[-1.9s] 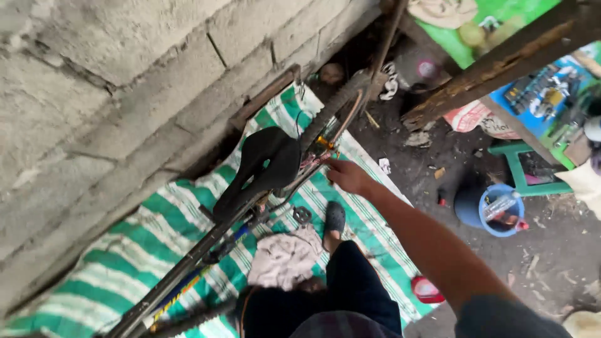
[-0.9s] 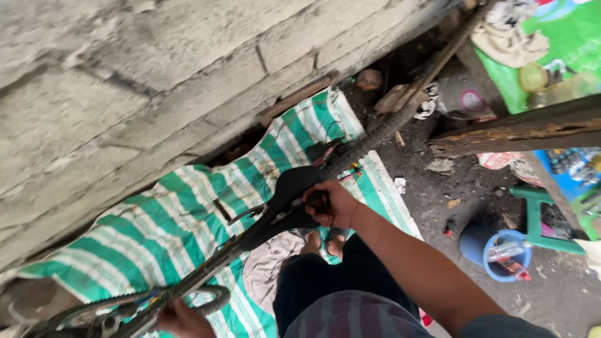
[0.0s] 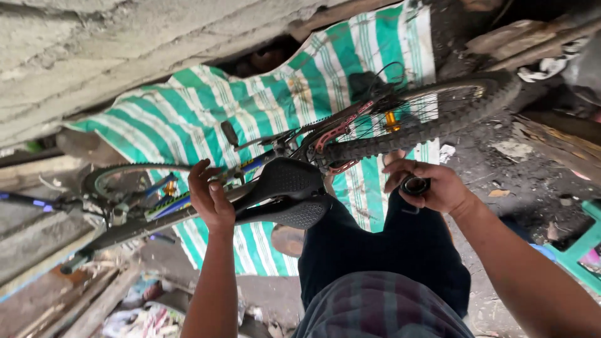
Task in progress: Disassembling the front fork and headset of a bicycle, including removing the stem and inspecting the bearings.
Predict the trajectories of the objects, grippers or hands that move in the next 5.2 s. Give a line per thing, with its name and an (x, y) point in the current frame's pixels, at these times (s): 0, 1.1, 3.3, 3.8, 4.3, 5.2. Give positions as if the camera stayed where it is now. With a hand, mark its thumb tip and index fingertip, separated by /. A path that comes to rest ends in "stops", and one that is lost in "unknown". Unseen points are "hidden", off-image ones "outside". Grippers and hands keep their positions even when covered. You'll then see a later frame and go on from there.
dark mountain bicycle: (252, 183) (261, 168) hidden hidden (229, 205) (196, 226)
beige cloth: hidden hidden outside outside outside (258, 223)
black headset bearing ring: (414, 185) (355, 180) outside hidden hidden hidden
black hex key: (411, 208) hidden outside hidden hidden hidden
left hand: (211, 184)/(203, 161) (211, 195)/(209, 173) unknown
right hand: (418, 173)/(384, 169) (366, 169)/(324, 174) outside unknown

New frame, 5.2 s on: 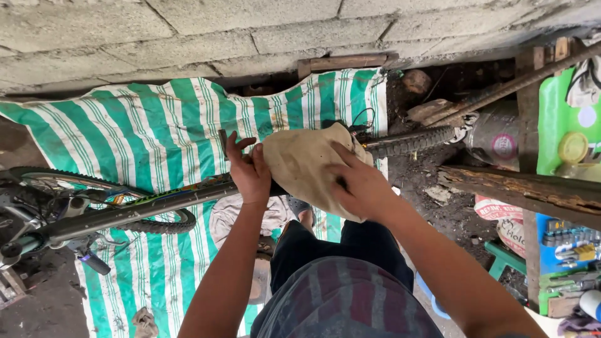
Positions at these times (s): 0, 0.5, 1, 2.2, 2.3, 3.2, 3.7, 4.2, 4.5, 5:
dark mountain bicycle: (221, 188) (221, 188) (230, 186) (221, 186) (222, 185) (226, 185) (212, 189) (214, 190) (217, 179) (211, 156)
beige cloth: (312, 167) (316, 165) (364, 89) (322, 185) (321, 180) (324, 157) (308, 165) (315, 170) (314, 155) (308, 123)
black headset bearing ring: hidden hidden (448, 80) hidden hidden (396, 147) (398, 147) (376, 164) (368, 152) (362, 118)
black hex key: hidden hidden hidden hidden hidden hidden hidden (374, 188) (372, 167) (362, 139)
left hand: (255, 146)/(232, 133) (248, 146)/(229, 133) (246, 146)/(237, 132) (230, 145)/(238, 126) (259, 141)/(251, 126) (281, 154)/(263, 122) (228, 157)/(198, 146) (228, 148)/(224, 144) (247, 130)/(242, 131) (246, 96)/(239, 103)
right hand: (331, 187)/(324, 170) (366, 179)/(352, 179) (435, 93)/(398, 74) (347, 270)/(336, 268) (349, 256)/(337, 254) (396, 131)/(380, 130) (402, 137)/(379, 128) (375, 153)/(356, 142) (368, 140)/(355, 128) (362, 107)/(350, 104)

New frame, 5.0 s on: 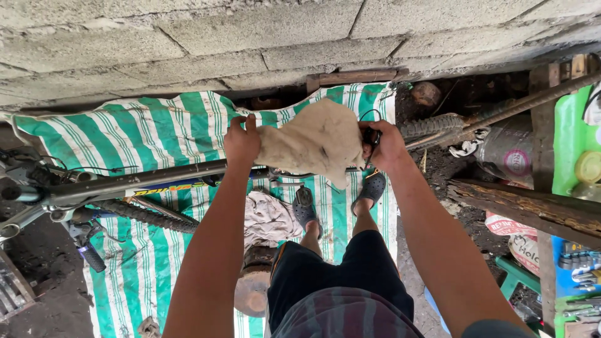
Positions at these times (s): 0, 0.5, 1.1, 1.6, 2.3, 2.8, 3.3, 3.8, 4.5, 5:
dark mountain bicycle: (218, 171) (250, 149) (245, 135) (248, 132) outside stops
beige cloth: (315, 141) (308, 106) (304, 86) (304, 77) (309, 84) (309, 84) (309, 84) hidden hidden hidden
black headset bearing ring: (370, 137) (376, 142) hidden hidden (413, 199) (484, 276) outside outside outside outside
black hex key: (369, 158) hidden hidden hidden (382, 212) (447, 295) outside outside outside outside
left hand: (253, 115)/(246, 121) (238, 79)/(237, 87) (231, 64)/(228, 68) (220, 90)/(224, 76) (250, 234)/(243, 232) (394, 243)/(398, 215) outside outside outside outside
right hand: (370, 126)/(357, 123) (379, 128)/(367, 122) (386, 211)/(377, 214) (389, 224)/(380, 229) (429, 181)/(389, 180) (527, 265)/(482, 232) outside outside outside outside

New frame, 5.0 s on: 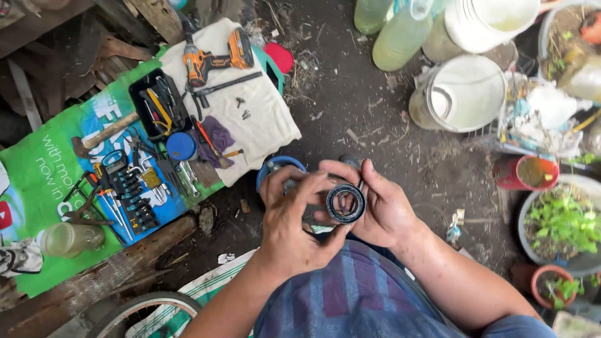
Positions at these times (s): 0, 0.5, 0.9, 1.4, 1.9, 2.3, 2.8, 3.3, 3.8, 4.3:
black headset bearing ring: (345, 203) (397, 123) (381, 153) (360, 185) (337, 193) (315, 195) (296, 187) (290, 180) (280, 147) (257, 127)
black hex key: (361, 186) (407, 86) (385, 127) (358, 175) (327, 179) (304, 180) (299, 216) (283, 201) (279, 158) (286, 106)
left hand: (348, 219)/(322, 172) (402, 138)/(388, 90) (374, 169)/(376, 126) (363, 205)/(349, 158) (342, 217)/(328, 163) (325, 218)/(301, 159) (306, 210)/(289, 169) (300, 200)/(278, 162) (288, 156)/(268, 131) (265, 130)/(238, 119)
right hand: (366, 162)/(320, 167) (397, 77)/(355, 102) (381, 100)/(339, 129) (363, 137)/(312, 149) (339, 146)/(295, 153) (314, 146)/(278, 160) (310, 145)/(279, 157) (290, 145)/(265, 155) (278, 124)/(264, 134) (279, 91)/(278, 101)

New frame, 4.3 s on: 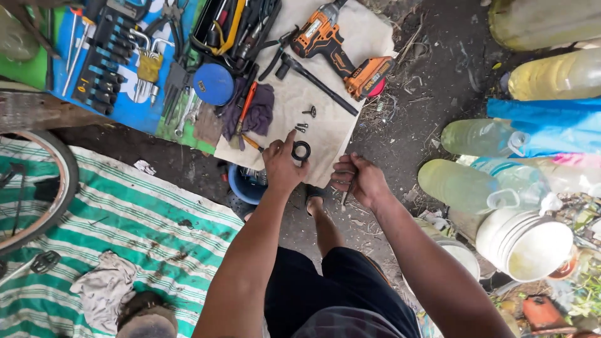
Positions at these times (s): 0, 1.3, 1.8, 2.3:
black hex key: (346, 192) (315, 129) stops
left hand: (302, 160)/(293, 131) (242, 276)/(213, 268) (246, 332)/(228, 326) outside
right hand: (352, 154)/(341, 159) (363, 167)/(364, 175) (347, 196)/(346, 193) (279, 268)/(276, 251)

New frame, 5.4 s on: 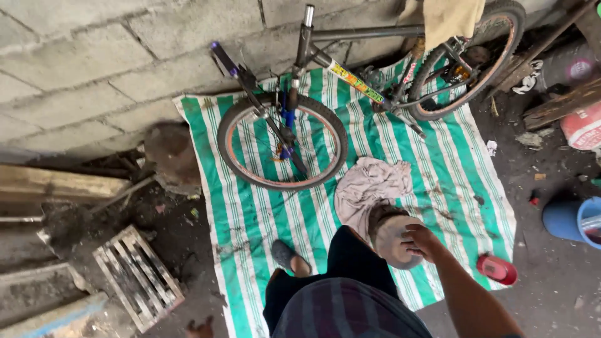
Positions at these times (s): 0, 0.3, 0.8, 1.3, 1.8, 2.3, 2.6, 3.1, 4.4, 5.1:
right hand: (406, 228)/(405, 227) (380, 204)/(374, 201) (377, 158)/(374, 161) (348, 165)/(346, 167) (360, 154)/(356, 153) (392, 94)/(388, 97) (405, 143)/(401, 144) (362, 287)/(358, 280) outside outside

